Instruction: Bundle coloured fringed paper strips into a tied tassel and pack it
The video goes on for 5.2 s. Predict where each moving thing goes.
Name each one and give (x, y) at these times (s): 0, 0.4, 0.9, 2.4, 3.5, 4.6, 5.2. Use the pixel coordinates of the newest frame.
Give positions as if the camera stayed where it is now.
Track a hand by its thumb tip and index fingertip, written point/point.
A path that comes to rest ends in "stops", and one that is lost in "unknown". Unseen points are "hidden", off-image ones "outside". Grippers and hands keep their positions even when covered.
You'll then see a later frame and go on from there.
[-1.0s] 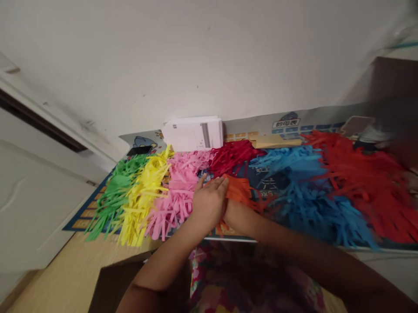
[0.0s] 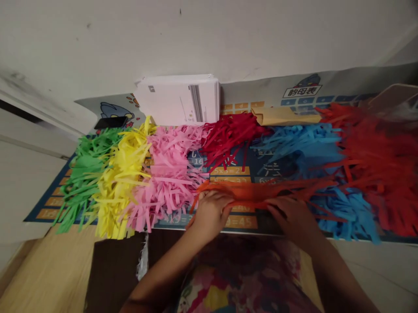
left hand: (232, 205)/(235, 203) (229, 189)/(227, 191) (229, 194)/(228, 195) (236, 197)/(239, 193) (233, 186)/(228, 191) (245, 192)/(243, 189) (234, 193)/(233, 191)
right hand: (269, 206)/(263, 204) (262, 187)/(263, 190) (259, 184)/(261, 189) (256, 194)/(253, 194) (257, 182)/(261, 186) (255, 192)/(255, 188) (263, 187)/(261, 189)

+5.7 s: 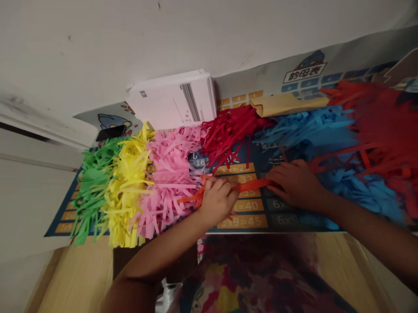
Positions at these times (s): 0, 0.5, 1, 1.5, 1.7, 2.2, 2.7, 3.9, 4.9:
left hand: (239, 193)/(238, 191) (239, 189)/(236, 185) (235, 182)/(235, 183) (247, 194)/(243, 186) (240, 188)/(239, 186) (233, 185)/(232, 188) (239, 189)/(243, 186) (236, 194)/(237, 191) (246, 195)/(243, 195)
right hand: (267, 183)/(268, 181) (263, 186)/(262, 185) (266, 189)/(257, 185) (266, 181)/(262, 182) (264, 179)/(264, 181) (264, 178)/(267, 180) (262, 182)/(260, 185) (270, 187)/(265, 189) (252, 190)/(253, 194)

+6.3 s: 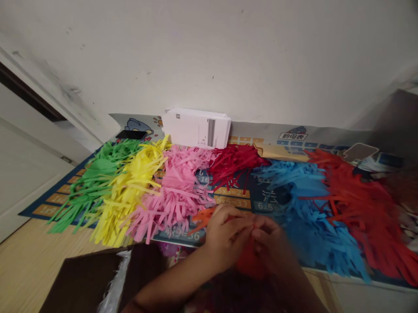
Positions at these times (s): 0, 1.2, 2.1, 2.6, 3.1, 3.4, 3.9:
orange fringed paper sheet: (248, 248) (231, 247) (229, 245) (230, 247) (230, 242) (233, 243) (239, 233)
left hand: (249, 225)/(253, 224) (247, 220)/(250, 219) (248, 218)/(246, 222) (242, 214)/(240, 218) (242, 216)/(243, 218) (246, 222)/(249, 222) (250, 229)/(252, 224)
right hand: (252, 232)/(255, 231) (274, 175)/(271, 173) (270, 190)/(270, 191) (248, 193)/(246, 194) (250, 219)/(248, 216) (252, 220)/(251, 220) (254, 227)/(250, 226)

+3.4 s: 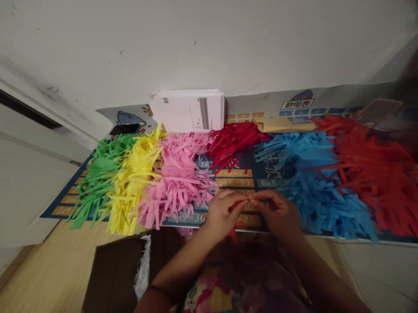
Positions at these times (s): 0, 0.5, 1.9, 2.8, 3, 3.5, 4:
orange fringed paper sheet: (235, 222) (240, 212) (263, 245) hidden hidden (273, 280) (267, 259)
left hand: (246, 201)/(250, 201) (251, 207)/(253, 203) (294, 265)/(295, 270) (280, 259)/(280, 265) (259, 245)/(258, 252) (307, 278)/(303, 278) (282, 233)/(271, 225)
right hand: (253, 198)/(252, 199) (255, 205)/(251, 205) (332, 278)/(326, 282) (388, 271)/(377, 283) outside (388, 274)/(371, 271) (286, 238)/(285, 206)

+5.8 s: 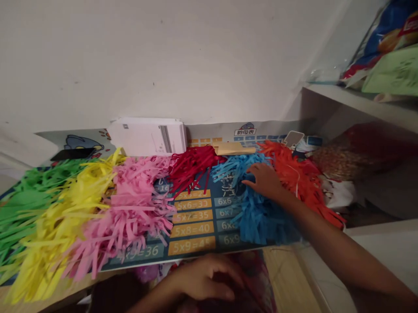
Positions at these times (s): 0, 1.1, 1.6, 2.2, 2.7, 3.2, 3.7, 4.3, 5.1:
blue fringed paper sheet: (261, 184) (258, 182) (262, 162) (163, 163) (170, 207) (208, 226) (204, 223) (206, 225) (204, 216)
left hand: (238, 306)/(248, 293) (245, 186)/(246, 181) (247, 152)/(257, 145) (137, 172)/(144, 152) (141, 231)/(155, 210) (197, 239)/(201, 225) (184, 220)/(185, 221) (187, 217)/(184, 224) (194, 225)/(193, 222)
right hand: (245, 181)/(247, 173) (268, 159)/(270, 161) (239, 182)/(236, 176) (162, 231)/(149, 222) unknown

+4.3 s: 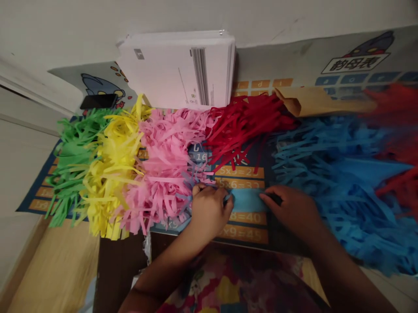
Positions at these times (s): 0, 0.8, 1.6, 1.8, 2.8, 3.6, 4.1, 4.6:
left hand: (229, 196)/(225, 201) (241, 209)/(238, 203) (229, 192)/(223, 196) (229, 192)/(223, 197) (231, 198)/(225, 203) (233, 203)/(239, 201) (241, 202)/(239, 203) (231, 202)/(228, 202)
right hand: (261, 193)/(263, 195) (261, 205)/(261, 207) (262, 189)/(268, 193) (260, 193)/(265, 190) (264, 195)/(267, 202) (270, 197)/(267, 194) (260, 200)/(257, 202) (268, 197)/(268, 201)

